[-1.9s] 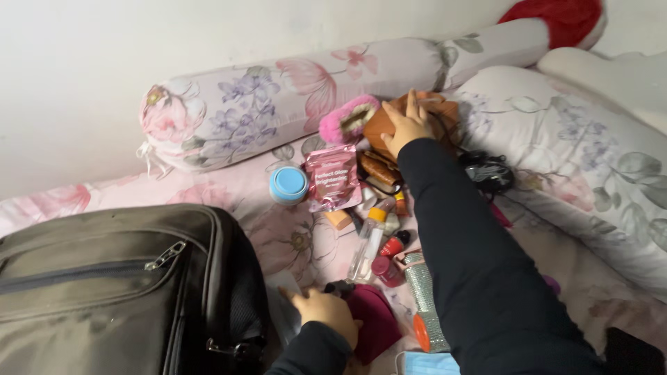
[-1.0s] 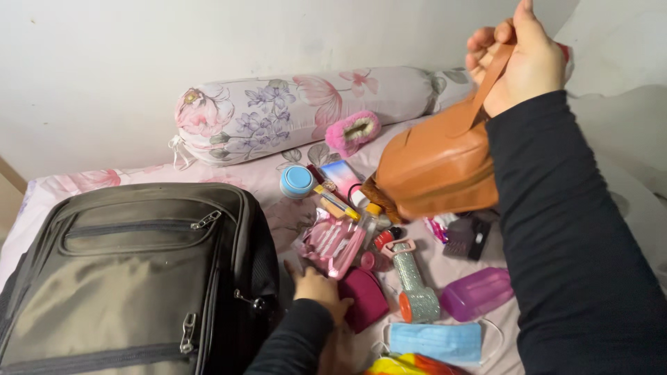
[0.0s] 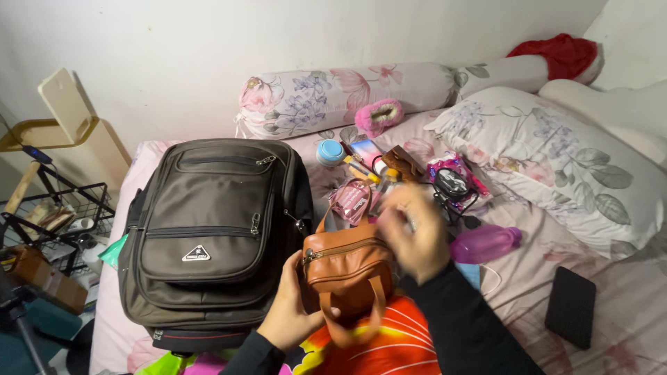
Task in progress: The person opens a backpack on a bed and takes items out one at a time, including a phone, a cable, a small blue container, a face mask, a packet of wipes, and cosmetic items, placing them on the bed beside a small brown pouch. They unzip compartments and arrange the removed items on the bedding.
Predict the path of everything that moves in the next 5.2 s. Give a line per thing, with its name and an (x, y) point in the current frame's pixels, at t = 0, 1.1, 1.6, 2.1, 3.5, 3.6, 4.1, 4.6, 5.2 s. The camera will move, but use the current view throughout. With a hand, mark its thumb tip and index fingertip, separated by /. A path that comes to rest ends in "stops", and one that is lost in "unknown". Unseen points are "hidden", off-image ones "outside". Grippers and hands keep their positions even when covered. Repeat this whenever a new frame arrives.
small brown leather pouch: (346, 271) (316, 297) stops
black multi-port USB charger: hidden (469, 180) (343, 230) (272, 257) (218, 210) (220, 215) (214, 220) stops
black power cable: (453, 203) (453, 203) (453, 203) (360, 212) (257, 331) (244, 347) (345, 236) (400, 215) (406, 198)
left hand: (335, 312)/(308, 251) (396, 244)/(397, 224) (381, 249)/(359, 205) (244, 253)/(278, 229) (232, 240)/(216, 198) (233, 250)/(209, 202) (281, 313)/(270, 256) (269, 270)/(273, 255) (275, 286)/(280, 277)
right hand: (390, 219)/(394, 212) (507, 185)/(484, 168) (371, 267)/(375, 203) (378, 202)/(384, 187) (321, 324)/(317, 317) outside (288, 311)/(275, 307) (356, 206)/(387, 203) (412, 184)/(410, 185)

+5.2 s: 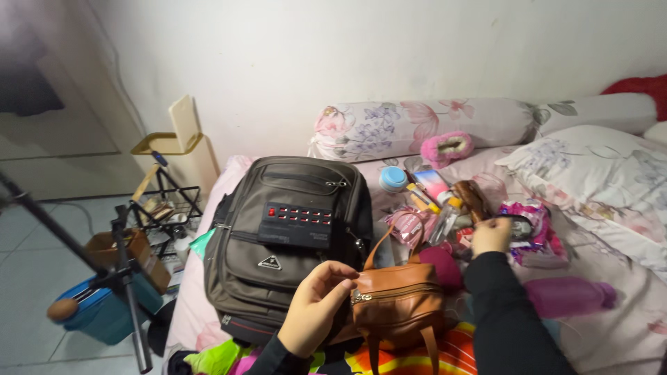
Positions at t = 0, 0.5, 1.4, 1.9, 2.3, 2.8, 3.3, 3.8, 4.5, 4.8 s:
black power cable: (482, 224) (449, 295) (290, 267) (324, 276) (326, 271) (262, 297) (276, 323) (305, 292) (290, 302) (324, 327)
left hand: (350, 283)/(354, 276) (367, 321)/(306, 249) (298, 291)/(293, 273) (290, 304)/(275, 282) (252, 284)/(249, 283) (190, 290)/(207, 254) (263, 299)/(251, 270) (265, 320)/(268, 319) (271, 297)/(288, 284) (328, 333)/(330, 328)
right hand: (488, 211)/(486, 212) (441, 321)/(446, 324) (326, 273)/(315, 270) (384, 245)/(385, 248) (351, 268)/(344, 266) (297, 358)/(287, 330) (333, 332)/(314, 321) (340, 302)/(334, 259) (334, 296)/(326, 294) (344, 283)/(345, 263)

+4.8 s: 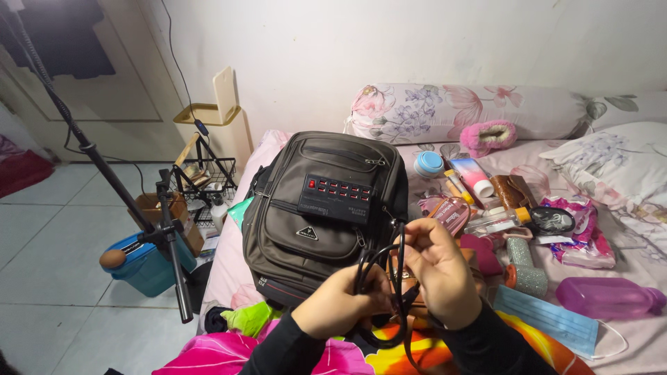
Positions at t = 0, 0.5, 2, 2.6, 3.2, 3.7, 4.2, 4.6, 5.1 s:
black multi-port USB charger: (336, 198) (336, 198) (336, 198) (356, 202) (402, 202) (333, 205) (335, 196) (336, 196) hidden
black power cable: (386, 286) (363, 273) (408, 237) (397, 244) (422, 243) (356, 248) (348, 232) (366, 225) (335, 240)
dark olive backpack: (324, 219) (324, 219) (324, 219) (324, 219) (332, 220) (334, 208) (319, 211) (310, 214) (301, 213)
left hand: (385, 295)/(387, 291) (381, 278)/(371, 245) (301, 198)/(289, 194) (335, 202)/(329, 193) (294, 173)/(295, 159) (324, 141)/(320, 135) (295, 148)/(285, 127) (296, 154)/(290, 142) (321, 164)/(325, 161)
right hand: (403, 250)/(405, 230) (380, 280)/(371, 264) (401, 221)/(403, 210) (382, 203)/(376, 204) (430, 202)/(410, 203) (347, 198)/(353, 186) (341, 214)/(355, 200) (349, 206)/(367, 196) (344, 195)/(347, 182)

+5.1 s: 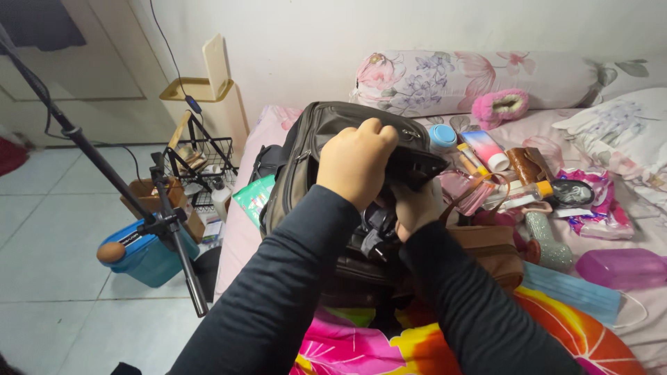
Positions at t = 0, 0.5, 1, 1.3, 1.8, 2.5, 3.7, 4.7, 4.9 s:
small brown leather pouch: (485, 258) (485, 258) (485, 258) (485, 258) (485, 258) (485, 258) (485, 258) (442, 271) (440, 287)
black power cable: (380, 231) (382, 224) (386, 187) (389, 163) (393, 120) (291, 114) hidden hidden hidden
dark olive backpack: (344, 203) (352, 204) (349, 203) (349, 205) (342, 197) (314, 187) (333, 185) (318, 188) (318, 188)
left hand: (378, 148)/(383, 144) (362, 147)/(359, 135) (359, 173)/(365, 159) (305, 235)/(267, 226) (278, 213)/(274, 210) (229, 192)/(233, 192) (254, 201)/(253, 195) (420, 294)/(405, 236) (460, 329)/(440, 249)
right hand: (389, 180)/(390, 165) (372, 187)/(384, 159) (372, 163)/(387, 148) (364, 165)/(367, 140) (361, 111)/(364, 111) (273, 97)/(274, 78) (301, 178)/(298, 159) (465, 251)/(452, 242) (463, 270)/(436, 252)

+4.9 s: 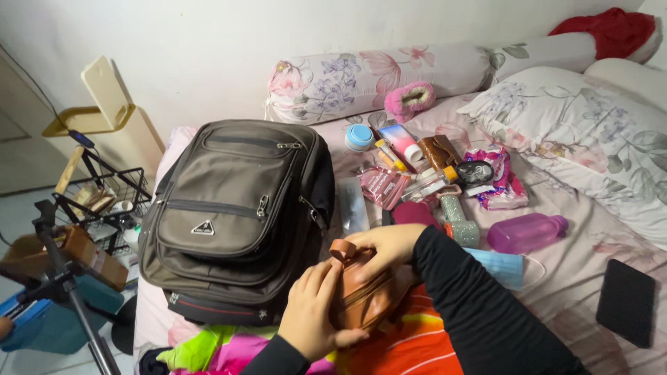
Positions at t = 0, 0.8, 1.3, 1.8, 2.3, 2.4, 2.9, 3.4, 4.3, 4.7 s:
small brown leather pouch: (363, 290) (371, 263) stops
dark olive backpack: (235, 217) (235, 217) (235, 217) (235, 217) (235, 217) (235, 217) (249, 212) (242, 213) (238, 225) (247, 219)
small jar with blue lid: (360, 138) (352, 129) (340, 133) (297, 199) (230, 252) (230, 248) (166, 259) (136, 273) (166, 283) (169, 287)
left hand: (365, 336)/(336, 260) (353, 185)/(338, 165) (343, 193)/(333, 170) (293, 224)/(268, 185) (216, 297)/(166, 257) (209, 306)/(163, 259) (58, 288)/(95, 265) (16, 305)/(59, 277) (70, 290)/(99, 277) (78, 291)/(118, 270)
right hand: (364, 275)/(342, 260) (346, 96)/(345, 105) (340, 110)/(332, 113) (307, 176)/(291, 168) (234, 236)/(247, 179) (206, 293)/(219, 223) (210, 304)/(183, 255) (192, 303)/(180, 280) (221, 262)/(228, 254) (280, 218)/(287, 201)

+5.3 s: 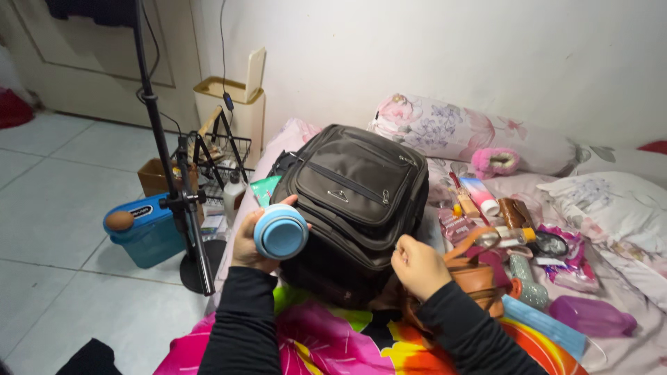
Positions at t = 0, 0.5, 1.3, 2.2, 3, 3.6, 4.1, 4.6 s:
dark olive backpack: (351, 210) (346, 212) (380, 220) (389, 223) (401, 221) (401, 208) (408, 207) (406, 200)
small jar with blue lid: (280, 232) (278, 242) (465, 238) (451, 246) (452, 253) (420, 263) (427, 267) (437, 262)
left hand: (261, 208)/(297, 197) (269, 212)/(278, 207) (422, 300)/(408, 275) (402, 283)/(391, 276) (402, 255)/(392, 260) (404, 243)/(400, 241) (416, 247)/(411, 246) (382, 245)/(368, 242)
right hand: (396, 253)/(401, 253) (380, 272)/(381, 267) (474, 237)/(449, 225) (437, 259)/(437, 239) (445, 259)/(446, 233) (416, 281)/(411, 228) (425, 277)/(409, 242) (434, 268)/(418, 224)

